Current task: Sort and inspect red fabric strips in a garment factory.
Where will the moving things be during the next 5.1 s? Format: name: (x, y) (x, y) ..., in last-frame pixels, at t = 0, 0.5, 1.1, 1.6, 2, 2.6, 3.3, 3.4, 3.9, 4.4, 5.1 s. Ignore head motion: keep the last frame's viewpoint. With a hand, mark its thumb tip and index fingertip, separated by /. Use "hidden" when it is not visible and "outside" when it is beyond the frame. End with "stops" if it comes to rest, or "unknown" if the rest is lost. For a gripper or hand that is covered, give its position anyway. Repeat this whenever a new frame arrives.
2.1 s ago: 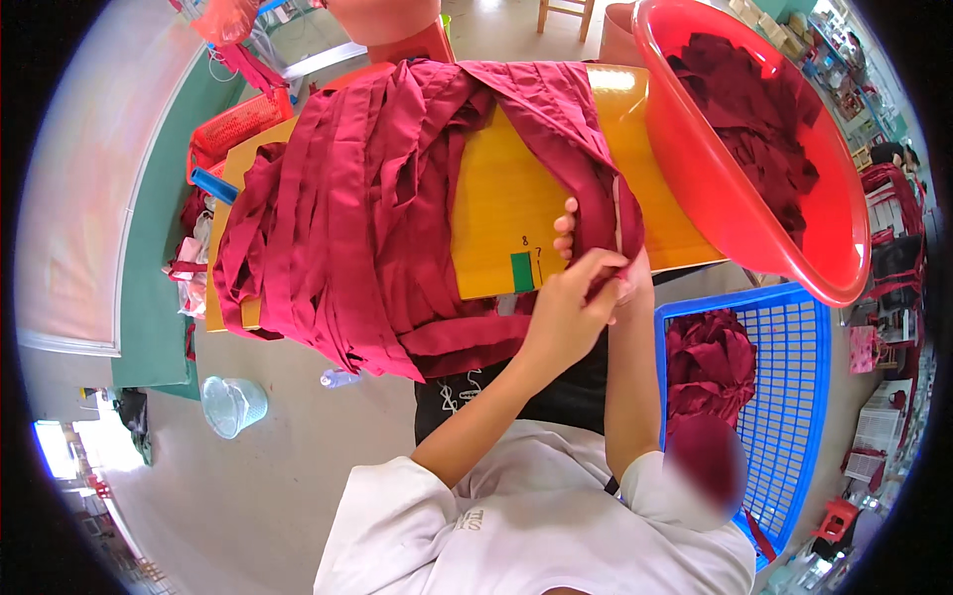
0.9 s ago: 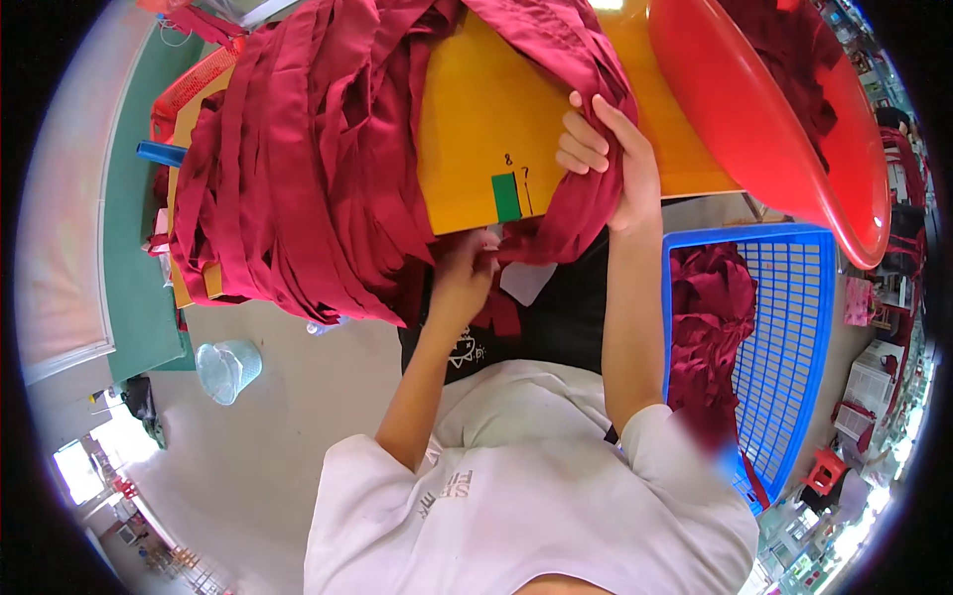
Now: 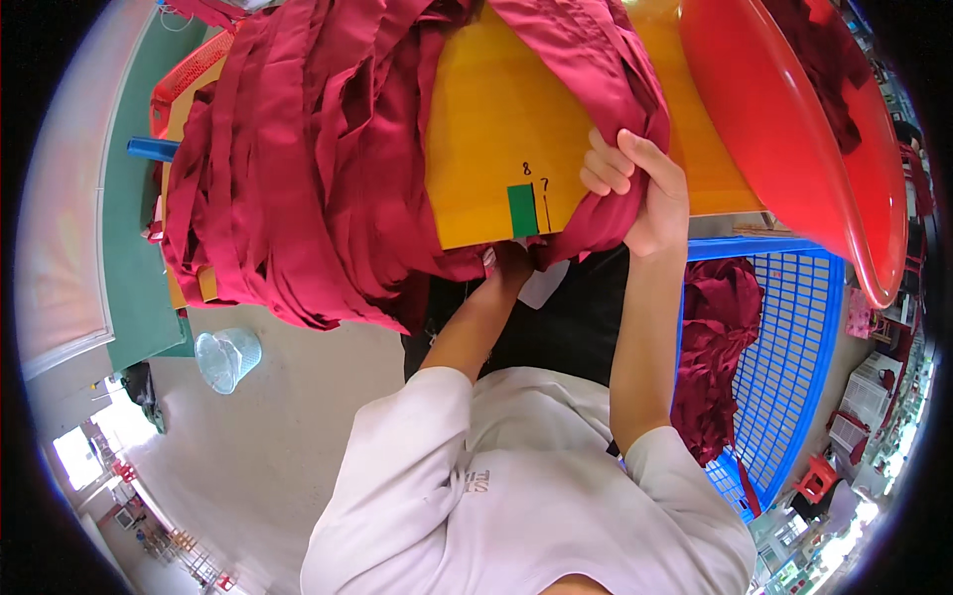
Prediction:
bunch of red fabric strips: (633, 134) (627, 141) (599, 135) (622, 176) (624, 180) (617, 180) (615, 180) (610, 175) (619, 135) (597, 113) (592, 100)
red fabric strip: hidden hidden hidden hidden hidden (418, 282) (408, 174) (409, 173) (444, 156) (479, 90) (516, 94)
left hand: (533, 255)/(530, 243) (547, 272)/(544, 259) (556, 261)/(542, 255) (435, 279)/(421, 281) (440, 235)/(436, 228) (428, 263)/(433, 269) (530, 273)/(530, 260) (529, 278)/(529, 265) (485, 216)/(468, 208) (515, 127)/(514, 116) (595, 189)/(590, 163)
right hand: (622, 126)/(631, 159) (610, 132)/(607, 151) (600, 118)/(599, 136) (604, 128)/(612, 162) (603, 132)/(608, 168) (604, 125)/(603, 162) (608, 124)/(604, 147) (604, 123)/(600, 151) (597, 130)/(593, 148) (578, 141)/(560, 121) (577, 134)/(569, 145)

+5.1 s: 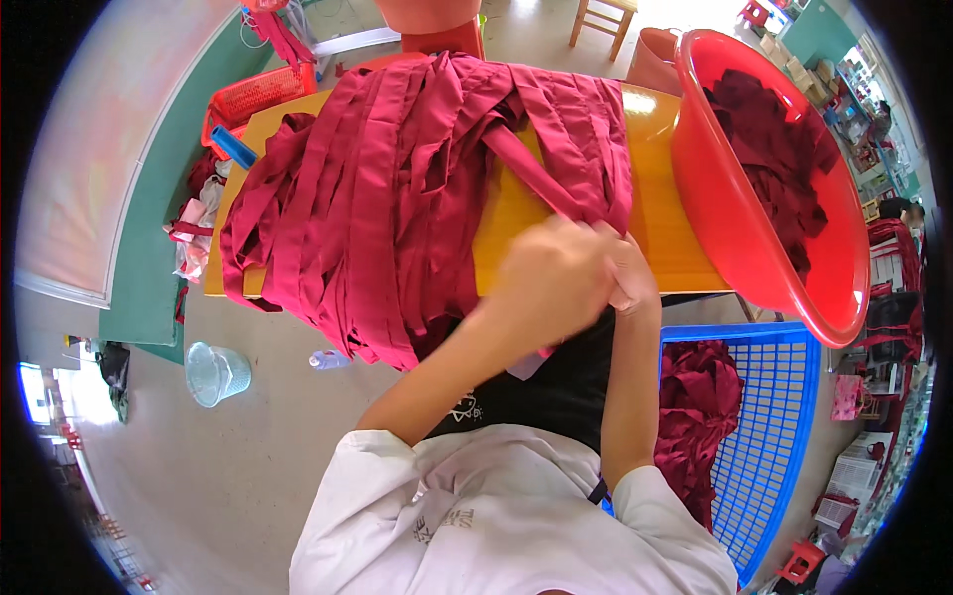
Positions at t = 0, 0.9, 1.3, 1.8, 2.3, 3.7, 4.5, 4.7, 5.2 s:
red fabric strip: hidden hidden hidden hidden hidden (510, 181) (549, 191) hidden hidden
left hand: (594, 259)/(592, 240) (563, 268)/(550, 240) (581, 371)/(570, 371) (551, 344)/(539, 344) (545, 175)/(529, 201) (521, 183)/(511, 179) (551, 280)/(563, 262) (404, 238)/(375, 221) (402, 220)/(391, 251)
right hand: (585, 225)/(578, 233) (589, 216)/(579, 226) (606, 208)/(583, 215) (592, 217)/(570, 214) (578, 228)/(574, 230) (573, 236)/(574, 226) (582, 225)/(585, 229) (581, 229)/(590, 237) (585, 225)/(578, 238)

